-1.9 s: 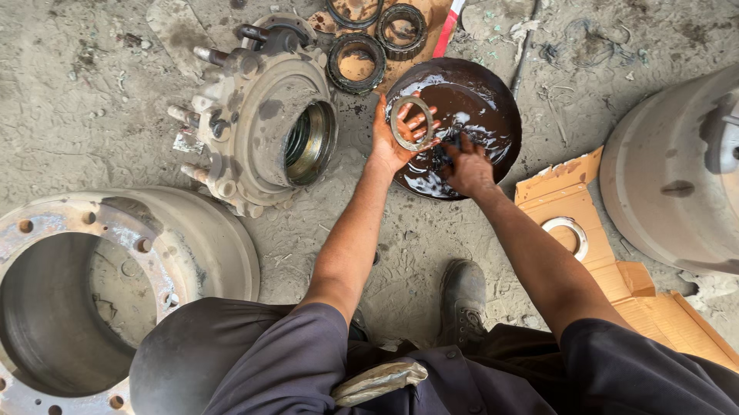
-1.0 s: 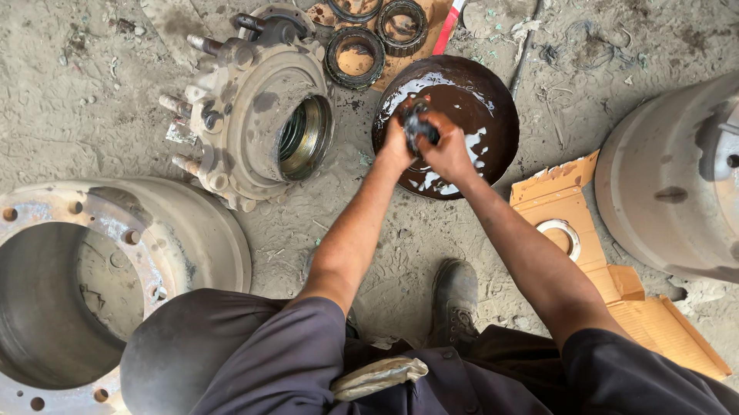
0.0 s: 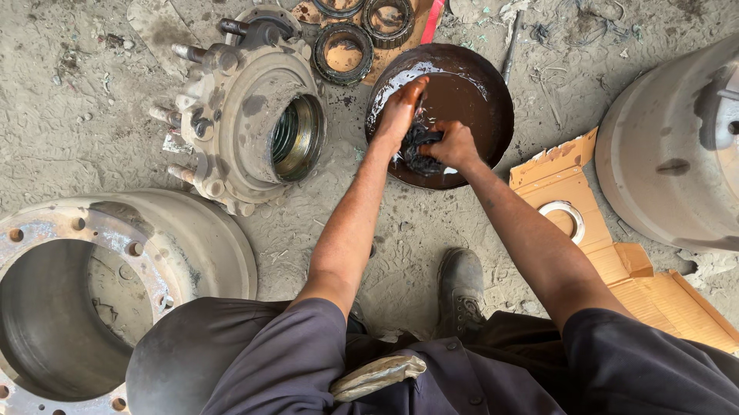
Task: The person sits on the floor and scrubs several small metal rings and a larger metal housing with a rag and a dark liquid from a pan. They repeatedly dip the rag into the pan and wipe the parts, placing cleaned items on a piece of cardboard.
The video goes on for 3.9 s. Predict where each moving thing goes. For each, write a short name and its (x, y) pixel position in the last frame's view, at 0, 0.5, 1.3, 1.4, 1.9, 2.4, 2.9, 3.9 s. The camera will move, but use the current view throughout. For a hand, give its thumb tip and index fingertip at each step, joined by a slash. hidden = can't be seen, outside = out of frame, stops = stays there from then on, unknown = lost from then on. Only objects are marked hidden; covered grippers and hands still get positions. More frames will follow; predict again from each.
flat metal washer: (416, 110) (460, 103) (562, 201) (564, 215) (554, 218) (545, 216) stops
dark wet rag: (423, 148) (437, 153) (437, 153) (437, 153) (427, 141) (430, 123) (443, 109) (433, 124)
left hand: (419, 83)/(426, 80) (469, 100)/(465, 92) (436, 131)/(427, 129) (432, 132)/(424, 130) (432, 167)/(434, 123) (427, 128)/(425, 110) (405, 156)/(410, 147) (383, 103)/(400, 114)
right hand: (423, 151)/(430, 136) (466, 85)/(457, 112) (581, 196)/(584, 206) (581, 210)/(581, 216) (568, 211)/(583, 232) (469, 129)/(469, 128) (442, 104)/(447, 96) (429, 152)/(423, 121)

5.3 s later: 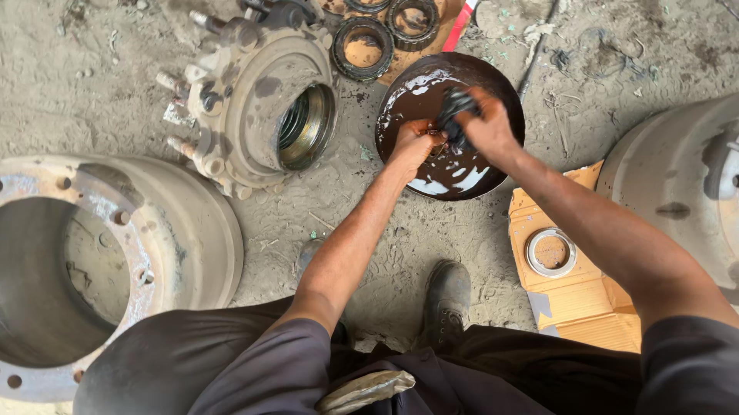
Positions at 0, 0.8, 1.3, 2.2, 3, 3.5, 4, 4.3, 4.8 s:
dark wet rag: (457, 115) (469, 111) (466, 96) (471, 147) (467, 132) (444, 147) (455, 160) (463, 153) (456, 149)
thick metal ring nut: (436, 138) (432, 140) (432, 151) (457, 124) (430, 125) (434, 133) (444, 143) (416, 133) (420, 143)
left hand: (442, 138)/(446, 132) (432, 123)/(436, 124) (439, 140)/(441, 134) (440, 120)/(444, 115) (410, 96)/(434, 93) (426, 104)/(442, 106) (450, 117)/(452, 110) (420, 108)/(421, 104) (415, 111)/(416, 126)
right hand: (458, 119)/(454, 101) (470, 107)/(466, 92) (465, 91)/(467, 73) (480, 127)/(469, 123) (474, 113)/(474, 108) (439, 151)/(439, 145) (452, 149)/(456, 142) (462, 142)/(474, 119) (463, 170)/(459, 146)

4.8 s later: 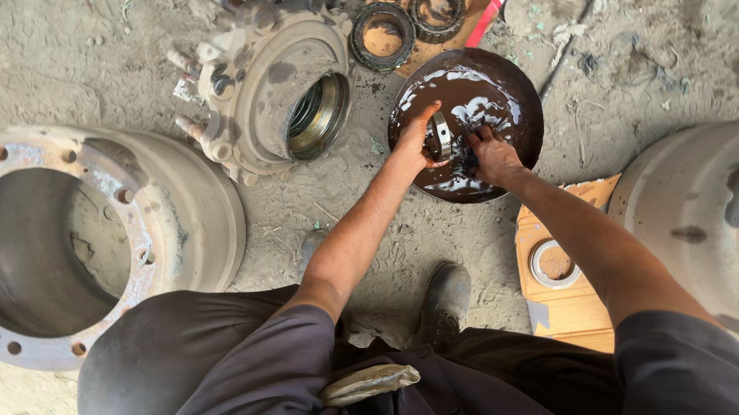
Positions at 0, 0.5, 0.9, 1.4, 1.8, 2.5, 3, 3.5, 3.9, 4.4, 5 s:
dark wet rag: (473, 145) (477, 122) (474, 133) (471, 153) (468, 154) (468, 154) (468, 154) (468, 154) (468, 154) (463, 151) (452, 146)
thick metal ring nut: (439, 136) (455, 134) (457, 136) (452, 130) (457, 128) (529, 131) (583, 233) (563, 261) (558, 259) (557, 256) (541, 245)
left hand: (438, 102)/(435, 118) (454, 98)/(460, 120) (465, 106)/(458, 113) (461, 105)/(443, 101) (442, 90)/(446, 101) (459, 121)/(451, 123) (466, 130)/(458, 129) (460, 133)/(452, 132) (454, 132)/(446, 131) (441, 144)/(449, 134) (447, 127)/(451, 112)
right hand: (480, 168)/(478, 142) (465, 124)/(467, 107) (480, 145)/(473, 120) (479, 139)/(477, 120) (469, 131)/(477, 126) (531, 143)/(556, 144) (601, 234)/(600, 238) (587, 269)/(582, 270) (575, 271)/(575, 272) (567, 266)/(580, 285) (456, 166)/(450, 123)

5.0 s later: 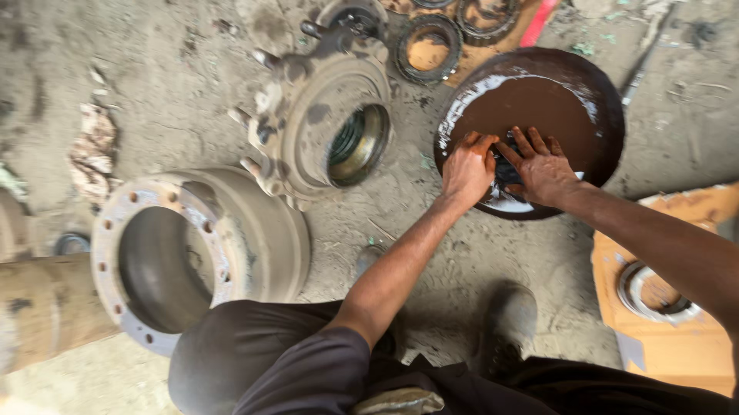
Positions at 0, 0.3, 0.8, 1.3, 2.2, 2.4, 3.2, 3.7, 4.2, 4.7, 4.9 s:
dark wet rag: (507, 165) (501, 174) (499, 193) (493, 197) (484, 192) (484, 191) (498, 197) (496, 194) (491, 179) (509, 132) (502, 147)
round hub cap holding bolts: (352, 21) (352, 21) (348, 51) (341, 62) outside outside (570, 18) stops
large thin metal ring: hidden (420, 1) (420, 1) (420, 1) (420, 1) (420, 1) (420, 1) (421, 11) (433, 38) (460, 92) (452, 109)
left hand: (491, 154)/(496, 137) (460, 109)/(459, 90) (399, 93)/(389, 84) (391, 101)/(384, 99) (420, 53)/(420, 59) (466, 50)/(457, 55) (474, 44)/(475, 47) (422, 46)/(426, 42) unknown
right hand: (509, 191)/(501, 142) (510, 176)/(510, 175) (505, 200)/(507, 197) (504, 202)/(504, 199) (501, 192)/(502, 195) (499, 195)/(502, 197) (510, 200)/(512, 197) (508, 196)/(506, 187) (506, 184)/(505, 181) (502, 154)/(511, 125) (510, 174)/(481, 134)

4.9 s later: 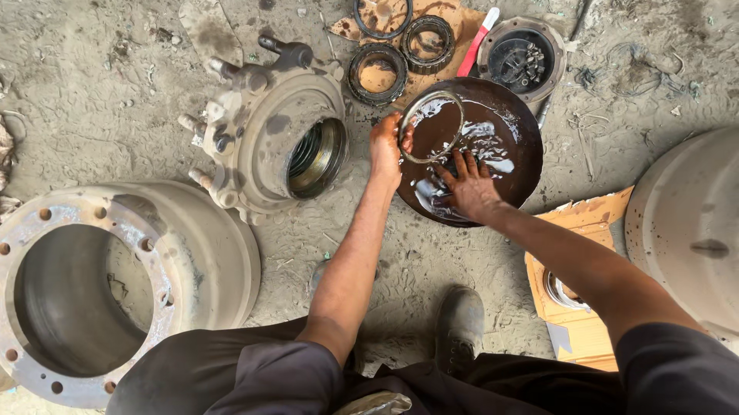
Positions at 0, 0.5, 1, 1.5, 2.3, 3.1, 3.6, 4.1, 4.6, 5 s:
dark wet rag: (457, 171) (475, 144) (459, 161) (490, 137) (475, 148) (472, 156) (479, 155) (473, 148) (480, 146) (496, 141)
large thin metal ring: (431, 127) (443, 148) (448, 164) (455, 148) (461, 158) (463, 166) (462, 148) (458, 166) (448, 169) (460, 145)
left hand: (395, 115)/(411, 124) (416, 123)/(433, 147) (437, 129)/(439, 160) (438, 132)/(442, 140) (453, 141)/(452, 152) (458, 116)/(457, 123) (419, 120)/(442, 121) (441, 117)/(457, 121) (432, 112)/(449, 119) (423, 113)/(443, 110)
right hand: (467, 194)/(441, 158) (476, 160)/(477, 127) (475, 167)/(454, 140) (485, 149)/(486, 131) (491, 154)/(477, 135) (484, 163)/(477, 133) (491, 153)/(491, 147) (487, 163)/(487, 137) (492, 153)/(492, 134) (494, 143)/(496, 138)

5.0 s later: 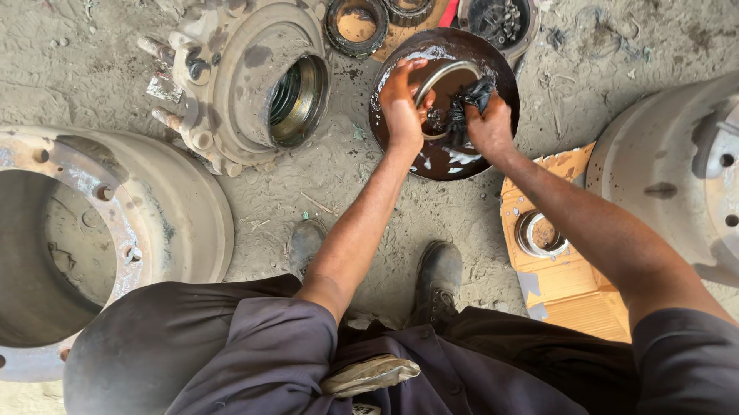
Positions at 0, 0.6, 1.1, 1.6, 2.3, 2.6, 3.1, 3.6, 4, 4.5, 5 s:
dark wet rag: (471, 106) (452, 125) (454, 128) (466, 130) (443, 134) (447, 104) (442, 137) (450, 101) (443, 132) (483, 126) (457, 134)
large thin metal ring: (446, 100) (429, 110) (413, 116) (391, 112) (401, 116) (419, 125) (419, 121) (430, 120) (431, 110) (459, 102) (456, 103)
left hand: (404, 70)/(423, 68) (395, 79)/(439, 84) (382, 80)/(422, 85) (358, 83)/(391, 82) (381, 85)/(403, 91) (408, 91)/(430, 98) (401, 80)/(419, 94) (427, 80)/(446, 96) (421, 83)/(427, 71) (438, 83)/(439, 78) (445, 81)/(458, 76)
right hand: (470, 108)/(471, 103) (452, 120)/(452, 122) (452, 119)/(450, 124) (466, 115)/(471, 114) (448, 140)/(446, 115) (463, 90)/(457, 82) (437, 142)/(430, 128) (450, 97)/(455, 82) (446, 125)/(445, 127) (405, 123)/(404, 124) (457, 133)/(462, 116)

